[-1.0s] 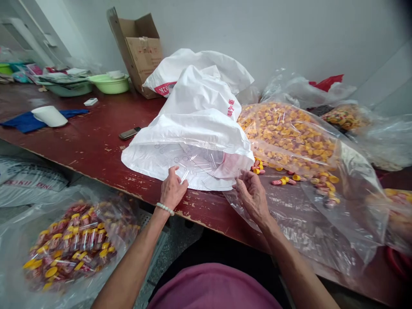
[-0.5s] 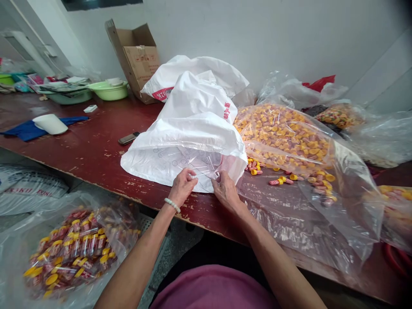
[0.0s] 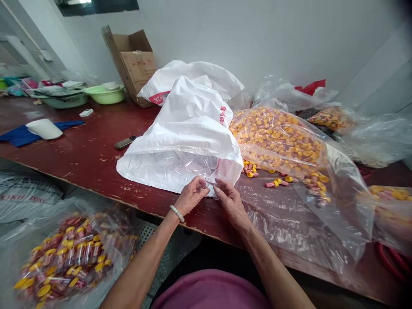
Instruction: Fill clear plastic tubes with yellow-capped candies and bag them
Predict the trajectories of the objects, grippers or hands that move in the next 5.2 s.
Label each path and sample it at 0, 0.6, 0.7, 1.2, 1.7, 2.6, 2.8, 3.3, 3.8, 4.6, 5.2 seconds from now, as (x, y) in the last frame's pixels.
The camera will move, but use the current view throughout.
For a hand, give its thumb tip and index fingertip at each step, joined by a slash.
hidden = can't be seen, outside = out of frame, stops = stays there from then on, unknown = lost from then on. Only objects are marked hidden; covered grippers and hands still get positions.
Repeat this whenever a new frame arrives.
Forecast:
bunch of clear plastic tubes: (202, 185) (202, 194) (200, 196) (199, 199) (197, 210) (172, 201) (170, 196) (198, 202) (215, 203) (210, 199) (256, 212)
yellow-capped pink candy: (272, 184) (272, 184) (272, 184) (269, 185) (212, 207) (180, 193) (178, 190) (202, 193) (220, 196) (207, 194) (259, 209)
left hand: (209, 189)/(207, 185) (212, 200)/(209, 187) (209, 198)/(207, 188) (210, 203)/(208, 191) (214, 218)/(212, 205) (182, 200)/(182, 186) (183, 199)/(181, 186) (212, 207)/(202, 187) (228, 210)/(220, 189) (225, 204)/(215, 188) (257, 213)/(264, 205)
right hand: (216, 187)/(215, 179) (208, 201)/(207, 185) (229, 193)/(224, 180) (271, 186)/(269, 184) (221, 207)/(211, 196) (203, 177)/(196, 175) (203, 179)/(198, 176) (218, 205)/(208, 198) (235, 202)/(235, 197) (271, 193)/(263, 185) (283, 174)/(281, 174)

